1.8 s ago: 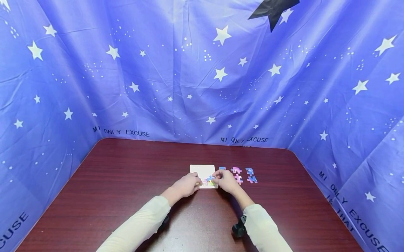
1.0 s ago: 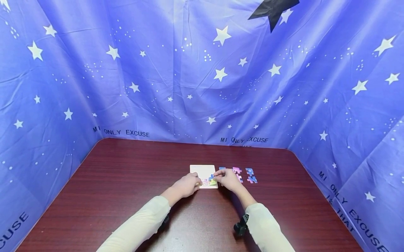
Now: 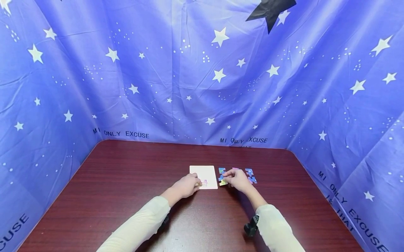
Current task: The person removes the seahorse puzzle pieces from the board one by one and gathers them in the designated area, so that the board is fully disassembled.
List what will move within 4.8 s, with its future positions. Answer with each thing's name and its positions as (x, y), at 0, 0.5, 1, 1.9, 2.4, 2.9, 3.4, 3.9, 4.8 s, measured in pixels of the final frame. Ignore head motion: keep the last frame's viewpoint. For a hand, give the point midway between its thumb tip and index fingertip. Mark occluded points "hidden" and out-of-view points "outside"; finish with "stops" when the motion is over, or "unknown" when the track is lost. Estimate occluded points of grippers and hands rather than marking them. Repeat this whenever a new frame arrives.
blue and yellow puzzle piece: (222, 181) (226, 181) (232, 182) (241, 184) (247, 186) (251, 186) (255, 188) stops
right hand: (226, 180) (231, 179) (236, 180) (246, 182) (251, 184) (255, 185) (259, 186) (261, 189) (258, 191)

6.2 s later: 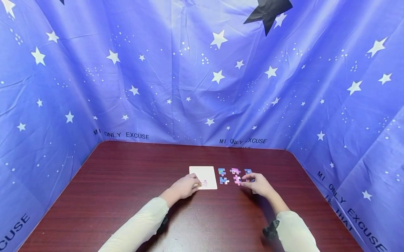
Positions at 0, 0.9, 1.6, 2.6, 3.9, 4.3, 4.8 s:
right hand: (245, 183) (217, 182) (209, 183) (207, 184) (208, 185) (211, 184) (214, 184)

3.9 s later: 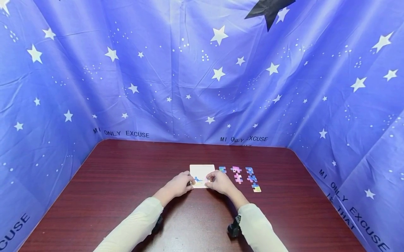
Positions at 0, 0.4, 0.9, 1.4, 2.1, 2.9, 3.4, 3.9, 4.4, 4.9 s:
pink and white puzzle piece: (205, 182) (207, 181) (210, 182) (216, 182) (227, 184) (236, 187) (242, 188) stops
right hand: (208, 183) (211, 183) (215, 183) (222, 185) (232, 186) (242, 188) (247, 190) stops

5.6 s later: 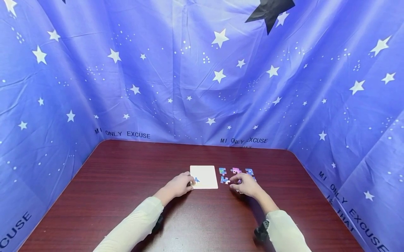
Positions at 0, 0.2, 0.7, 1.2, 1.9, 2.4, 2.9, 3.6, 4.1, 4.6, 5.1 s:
right hand: (233, 185) (229, 184) (222, 183) (215, 183) (204, 183) (201, 183) (201, 184) (200, 182) (200, 182) (202, 182) (206, 183)

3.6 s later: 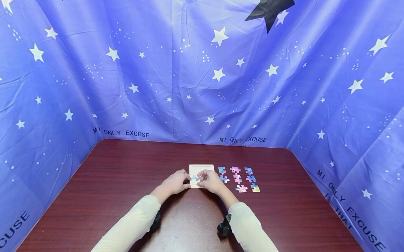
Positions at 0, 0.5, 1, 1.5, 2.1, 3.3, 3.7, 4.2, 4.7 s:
blue and cream puzzle piece: (195, 180) (195, 179) (196, 179) (200, 180) (207, 181) (222, 184) (225, 187) (226, 189) (226, 190)
right hand: (200, 181) (200, 181) (201, 181) (205, 182) (212, 183) (227, 186) (230, 189) (231, 191) (231, 193)

